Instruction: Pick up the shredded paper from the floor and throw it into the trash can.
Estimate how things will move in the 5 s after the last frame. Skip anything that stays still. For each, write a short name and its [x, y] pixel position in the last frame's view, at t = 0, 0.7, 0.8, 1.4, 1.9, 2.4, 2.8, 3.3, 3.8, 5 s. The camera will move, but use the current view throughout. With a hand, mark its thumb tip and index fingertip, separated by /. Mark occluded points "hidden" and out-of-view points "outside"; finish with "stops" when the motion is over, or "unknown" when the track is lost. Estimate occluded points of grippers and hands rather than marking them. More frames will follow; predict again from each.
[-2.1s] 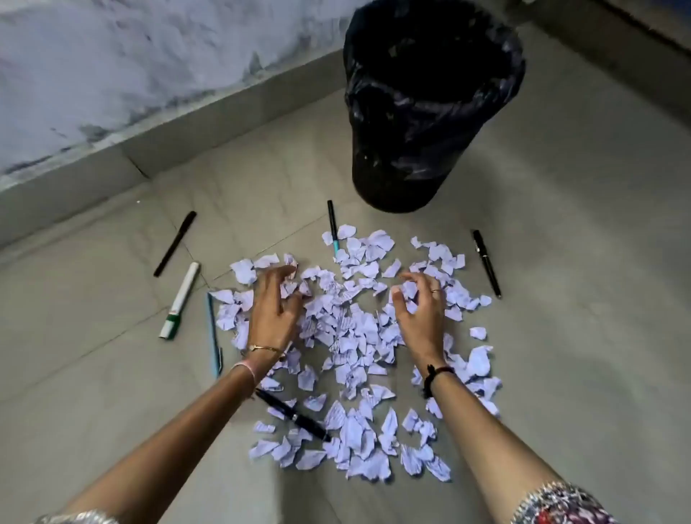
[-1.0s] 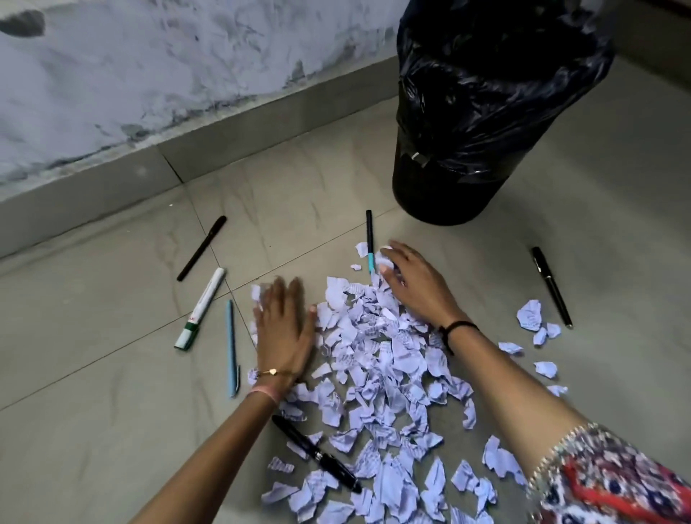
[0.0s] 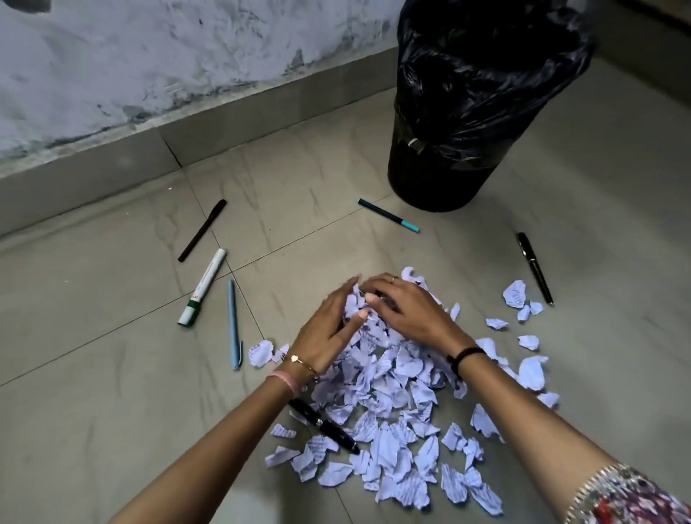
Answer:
bunch of shredded paper: [369, 335] [377, 320] [378, 313] [442, 215] outside [495, 69] hidden hidden hidden hidden
bunch of shredded paper: hidden [395, 452] [395, 452] [395, 452] hidden hidden hidden [385, 392] [407, 400] [413, 347]
left hand: [368, 310]/[359, 273] [363, 344]/[371, 299] [368, 334]/[366, 306] [382, 242]/[395, 227] outside [487, 12]/outside [483, 16]/[503, 2] [383, 292]/[381, 262] [392, 398]/[382, 312] [383, 404]/[382, 293]
right hand: [367, 293]/[360, 284] [385, 347]/[373, 300] [381, 338]/[375, 304] [439, 236]/[440, 223] outside [524, 7]/[521, 8] [509, 43]/[509, 38] [384, 285]/[380, 262] [501, 339]/[501, 319] [424, 413]/[443, 313]

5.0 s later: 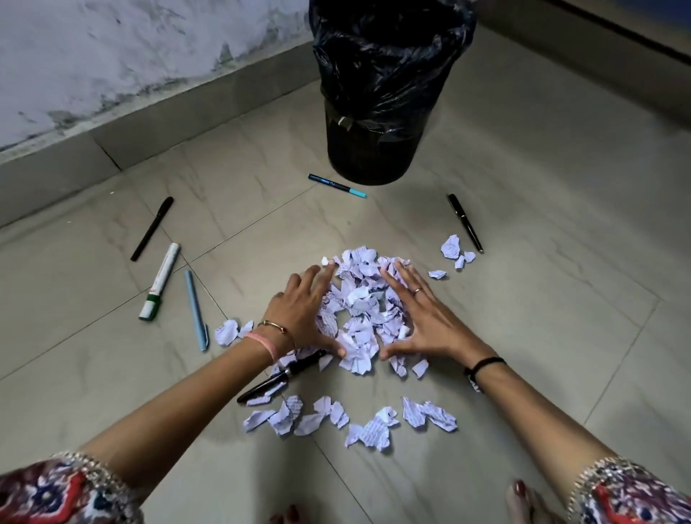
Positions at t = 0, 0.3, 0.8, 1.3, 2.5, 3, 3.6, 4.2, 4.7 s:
bunch of shredded paper: [364, 303] [359, 289] [358, 282] [362, 242] [389, 15] hidden hidden hidden hidden
bunch of shredded paper: hidden hidden hidden hidden hidden [371, 274] [379, 291] [366, 276] [335, 302]
left hand: [343, 355]/[331, 259] [349, 329]/[344, 243] [336, 281]/[342, 264] [331, 257]/[333, 243] outside [395, 85]/[410, 80] [377, 286]/[369, 254] [322, 261]/[317, 241] [327, 295]/[318, 272]
right hand: [378, 354]/[384, 267] [359, 319]/[358, 254] [375, 288]/[359, 268] [371, 236]/[372, 218] outside [435, 85]/[428, 78] [403, 270]/[409, 249] [370, 215]/[372, 194] [339, 282]/[336, 261]

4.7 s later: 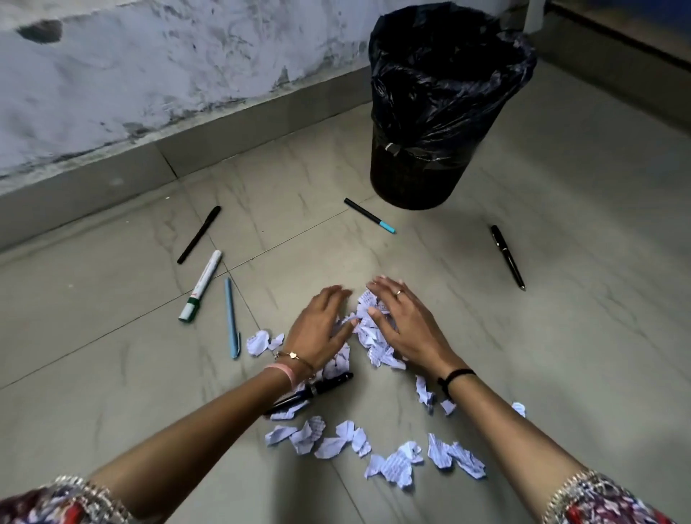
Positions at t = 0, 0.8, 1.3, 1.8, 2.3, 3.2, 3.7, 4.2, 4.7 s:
bunch of shredded paper: [367, 330] [336, 354] [330, 356] [337, 347] [369, 358] [392, 368] [394, 353] [378, 350] [376, 324]
thick glossy black pen: [309, 393] [295, 379] [190, 446] [216, 403] stops
left hand: [358, 320]/[350, 295] [309, 374]/[304, 355] [233, 357]/[228, 333] [293, 344]/[298, 319] [324, 373]/[314, 326] [380, 469]/[370, 349] [379, 386]/[383, 310] [367, 417]/[344, 314] [362, 359]/[361, 264]
right hand: [371, 308]/[369, 286] [339, 314]/[334, 308] [327, 327]/[321, 316] [368, 325]/[362, 299] [422, 373]/[420, 326] [418, 462]/[429, 365] [397, 386]/[422, 318] [381, 407]/[408, 312] [387, 369]/[390, 285]

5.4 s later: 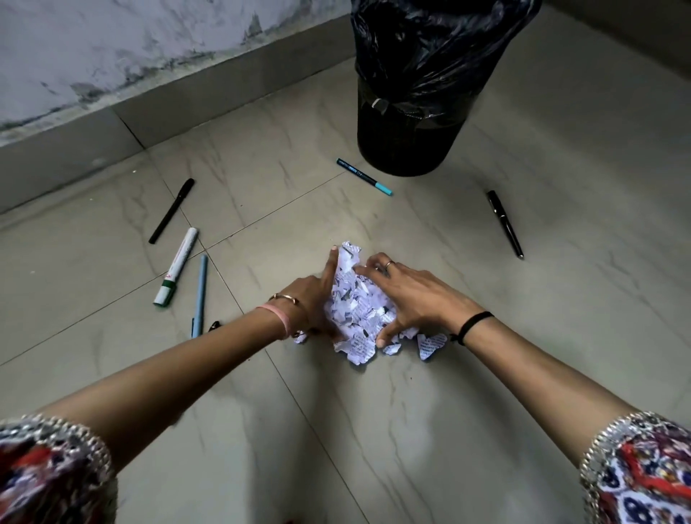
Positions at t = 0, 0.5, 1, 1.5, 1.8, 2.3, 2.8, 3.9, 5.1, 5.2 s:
bunch of shredded paper: [358, 308] [366, 306] [367, 278] outside outside [440, 2] hidden hidden hidden hidden
bunch of shredded paper: hidden hidden [355, 328] [355, 328] [355, 328] [355, 328] [355, 328] [363, 329] [368, 253] [375, 204]
left hand: [337, 330]/[335, 242] [352, 318]/[351, 290] [343, 298]/[344, 286] [411, 27]/outside outside outside [359, 211]/[359, 196] [357, 372]/[353, 305] [348, 262]/[343, 254] [355, 210]/[350, 199]
right hand: [378, 347]/[356, 265] [383, 317]/[364, 292] [377, 295]/[382, 286] [463, 7]/outside outside outside [397, 220]/[390, 217] [359, 371]/[360, 306] [390, 266]/[392, 259] [400, 214]/[400, 206]

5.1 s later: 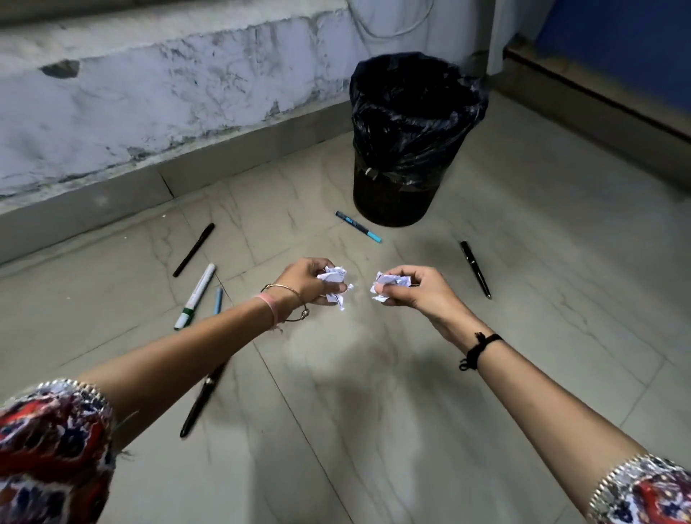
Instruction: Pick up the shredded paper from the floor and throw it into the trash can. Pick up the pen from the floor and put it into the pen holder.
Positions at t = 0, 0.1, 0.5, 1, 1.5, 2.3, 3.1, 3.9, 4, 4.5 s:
bunch of shredded paper: [361, 285] [368, 244] [414, 63] [412, 126] [412, 126] hidden hidden hidden hidden hidden
left hand: [345, 289]/[341, 282] [352, 247]/[348, 238] [406, 64]/[402, 47] [423, 74]/[418, 71] outside unknown
right hand: [378, 292]/[381, 287] [386, 251]/[386, 246] [431, 50]/[434, 42] [446, 75]/[432, 63] outside unknown

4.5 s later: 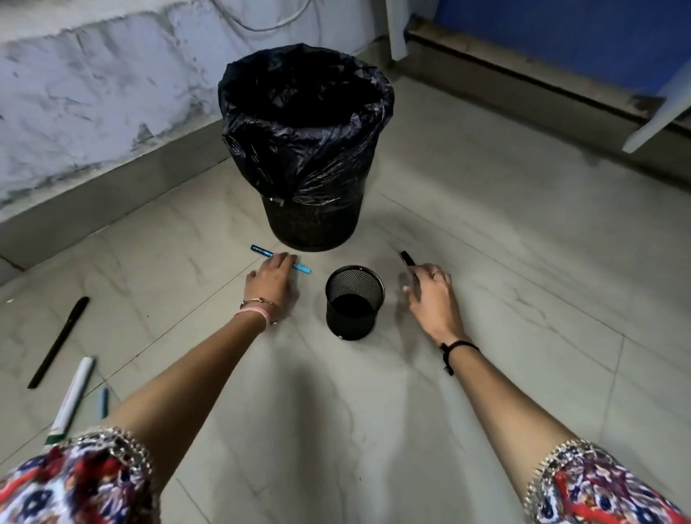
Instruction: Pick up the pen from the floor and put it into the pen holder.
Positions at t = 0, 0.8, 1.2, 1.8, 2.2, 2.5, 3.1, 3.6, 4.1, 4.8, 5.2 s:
dark pen with teal cap: [281, 259] [327, 245] [328, 287] stops
black pen with metal tip: [416, 274] [405, 243] [363, 286] stops
white marker with green cap: [70, 401] [70, 401] [70, 401] [70, 401] [75, 404] [77, 404] [317, 282] [330, 285] [341, 287] stops
light blue pen: [104, 403] [104, 403] [104, 403] [104, 403] [140, 423] [164, 390] [381, 260] [378, 280] stops
thick glossy black pen: outside outside outside outside outside outside outside outside outside [177, 337] [265, 275]
slim black pen: [59, 341] [59, 341] [59, 341] [59, 341] [59, 341] [59, 341] [59, 341] [59, 341] [59, 341] [81, 326] [180, 283]
left hand: [291, 281]/[294, 259] [321, 232]/[319, 229] [313, 282]/[313, 266] [24, 441]/[48, 428] [41, 450]/[81, 393] [72, 418]/[92, 397] [315, 283]/[302, 276] [262, 305]/[274, 301] outside/[16, 455] [46, 363]/[41, 358] [192, 312]/[181, 299]
right hand: [409, 289]/[409, 273] [396, 249]/[405, 243] [360, 272]/[369, 263] [115, 420]/[97, 422] [130, 415]/[121, 412] [148, 396]/[162, 392] [367, 265]/[374, 274] [332, 277]/[336, 277] [136, 453]/[102, 461] [183, 355]/[181, 348] [238, 308]/[240, 297]

